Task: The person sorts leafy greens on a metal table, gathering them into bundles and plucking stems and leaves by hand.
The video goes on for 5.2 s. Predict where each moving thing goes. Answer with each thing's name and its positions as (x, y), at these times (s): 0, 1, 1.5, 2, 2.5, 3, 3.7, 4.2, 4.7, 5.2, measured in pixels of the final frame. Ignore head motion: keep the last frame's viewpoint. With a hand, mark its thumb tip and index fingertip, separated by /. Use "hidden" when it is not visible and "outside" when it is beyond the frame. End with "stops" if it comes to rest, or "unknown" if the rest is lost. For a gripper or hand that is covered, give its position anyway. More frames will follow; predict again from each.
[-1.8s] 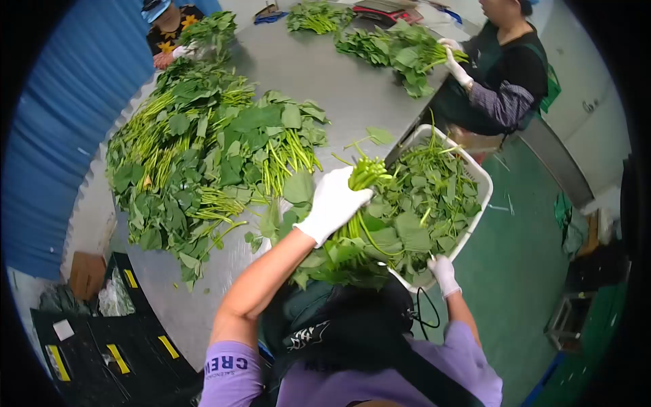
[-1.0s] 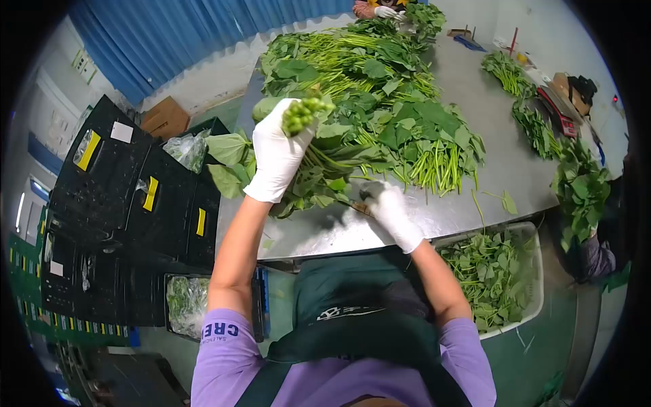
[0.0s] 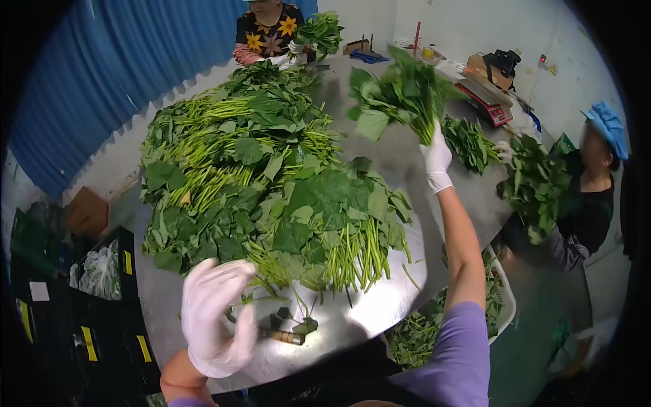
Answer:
trimmed bundle of leafy greens: (407, 97) (409, 164) stops
bunch of long-stemmed leafy greens: hidden hidden outside (242, 355) outside (174, 379) (172, 367) (157, 349) (171, 352) (202, 299)
left hand: (250, 307)/(247, 275) (117, 338)/(75, 268) unknown
right hand: (421, 149)/(436, 125) (433, 320)/(438, 303) (363, 295)/(364, 284) (349, 251)/(358, 250) (346, 255)/(337, 250) (307, 295)/(300, 290) (296, 302)/(290, 289) (312, 303)/(303, 307) (333, 313)/(330, 302) (377, 269)/(386, 262)

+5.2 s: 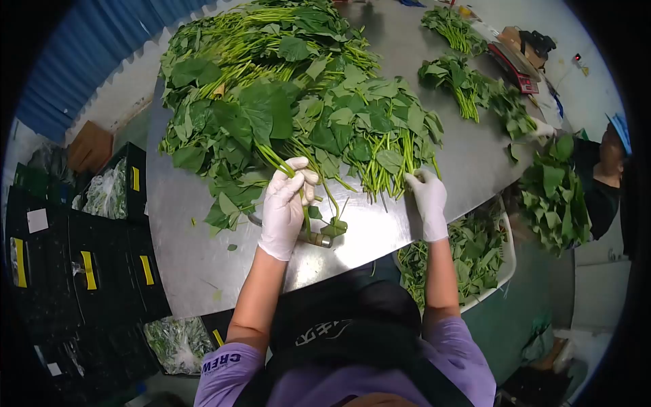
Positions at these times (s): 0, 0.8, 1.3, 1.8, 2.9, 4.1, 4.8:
bunch of long-stemmed leafy greens: (267, 146) (227, 180) (245, 169) (222, 181) (205, 159) (217, 172) (225, 148)
left hand: (297, 175)/(302, 161) (282, 180)/(296, 176) (307, 171)/(310, 164) (297, 167)/(304, 164) (261, 170)/(268, 162) (312, 155)/(318, 154) (256, 167)/(263, 162)
right hand: (413, 176)/(420, 173) (386, 161)/(377, 161) (342, 199)/(334, 195) (322, 207)/(325, 189) (350, 162)/(369, 161) (357, 171)/(347, 170) (388, 168)/(396, 170)

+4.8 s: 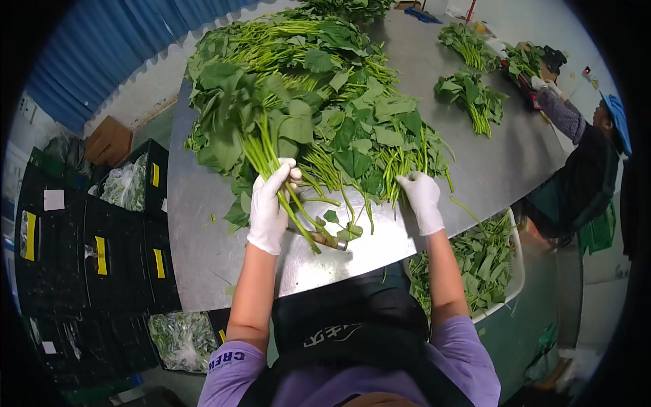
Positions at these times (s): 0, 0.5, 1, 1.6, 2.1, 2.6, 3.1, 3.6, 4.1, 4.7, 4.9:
bunch of long-stemmed leafy greens: (260, 142) (275, 150) (315, 152) (328, 157) (280, 141) (254, 152) (291, 159) (301, 159) (273, 163) (284, 164) (291, 166)
left hand: (283, 165)/(289, 162) (315, 175)/(322, 170) (348, 174)/(351, 166) (360, 182)/(361, 179) (314, 153)/(312, 148) (294, 170)/(300, 163) (335, 180)/(347, 177) (339, 184)/(341, 183) (322, 184)/(329, 180) (332, 190)/(340, 186) (335, 190)/(343, 187)
right hand: (403, 177)/(411, 180) (395, 180)/(407, 185) (372, 201)/(378, 201) (379, 190)/(373, 182) (424, 239)/(422, 230) (422, 191)/(430, 199) (437, 179)/(436, 171) (357, 212)/(350, 213) (459, 179)/(458, 171) (454, 179)/(450, 177) (435, 183)/(438, 178)

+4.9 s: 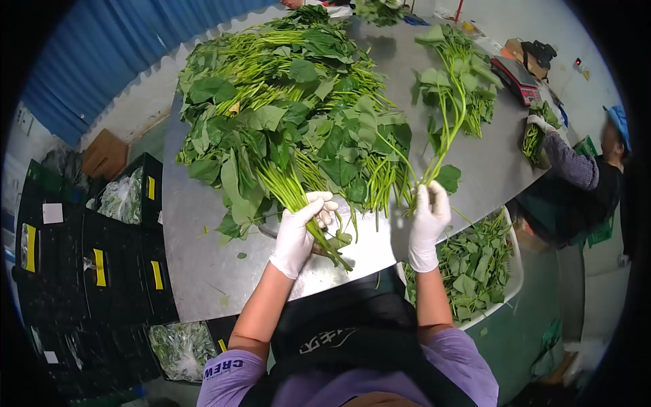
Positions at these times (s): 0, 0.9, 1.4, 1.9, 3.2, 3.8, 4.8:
bunch of long-stemmed leafy greens: (275, 177) (281, 165) (261, 164) (241, 165) (220, 188) (258, 170) (204, 189)
left hand: (319, 200)/(326, 196) (319, 188)/(320, 180) (302, 178)/(301, 173) (278, 184)/(280, 174) (260, 194)/(261, 181) (299, 189)/(296, 182) (242, 189)/(239, 177)
right hand: (420, 187)/(423, 181) (329, 219)/(336, 192) (403, 212)/(394, 210) (407, 194)/(412, 187) (357, 190)/(355, 175) (341, 213)/(331, 195) (469, 189)/(452, 173)

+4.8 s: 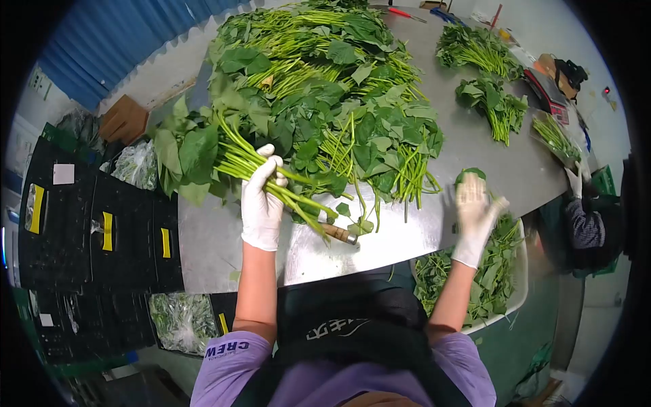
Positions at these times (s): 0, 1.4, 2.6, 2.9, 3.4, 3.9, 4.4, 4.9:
bunch of long-stemmed leafy greens: (232, 158) (268, 153) (293, 148) (242, 145) (229, 160) (255, 163) (261, 163) (280, 157)
left hand: (273, 162)/(270, 150) (306, 168)/(305, 159) (326, 165)/(319, 159) (269, 157)/(264, 150) (262, 180)/(267, 164) (285, 182)/(289, 172) (289, 183)/(293, 174) (318, 171)/(319, 166)
right hand: (495, 195)/(480, 176) (353, 175)/(344, 162) (413, 203)/(415, 199) (520, 231)/(499, 207) (400, 183)/(413, 181) (405, 178)/(416, 178) (449, 157)/(442, 151) (380, 185)/(387, 179)

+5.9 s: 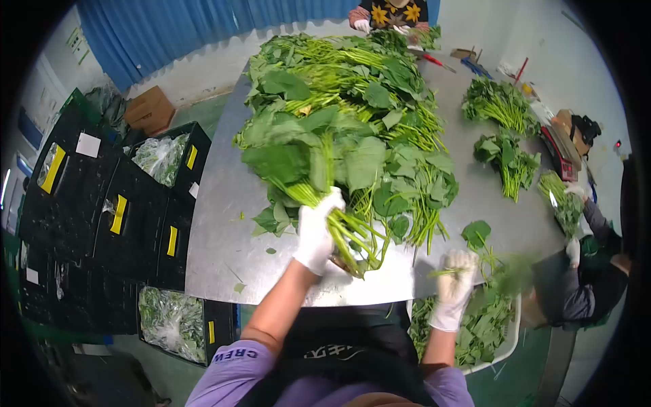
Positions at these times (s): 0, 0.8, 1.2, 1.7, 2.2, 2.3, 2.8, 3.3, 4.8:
bunch of long-stemmed leafy greens: (313, 178) (321, 200) (270, 196) (300, 196) (317, 196) (324, 197) (356, 195) (279, 176) (309, 197)
left hand: (341, 200)/(344, 198) (350, 227)/(356, 226) (288, 204)/(295, 203) (322, 215)/(321, 211) (342, 212)/(343, 214) (350, 212)/(353, 211) (379, 227)/(378, 214) (311, 185)/(313, 181) (331, 207)/(335, 205)
right hand: (468, 263)/(469, 262) (399, 233)/(398, 216) (480, 241)/(473, 231) (440, 217)/(442, 224) (418, 223)/(410, 222) (401, 229)/(394, 229) (389, 228)/(386, 210) (506, 265)/(497, 246) (390, 242)/(399, 242)

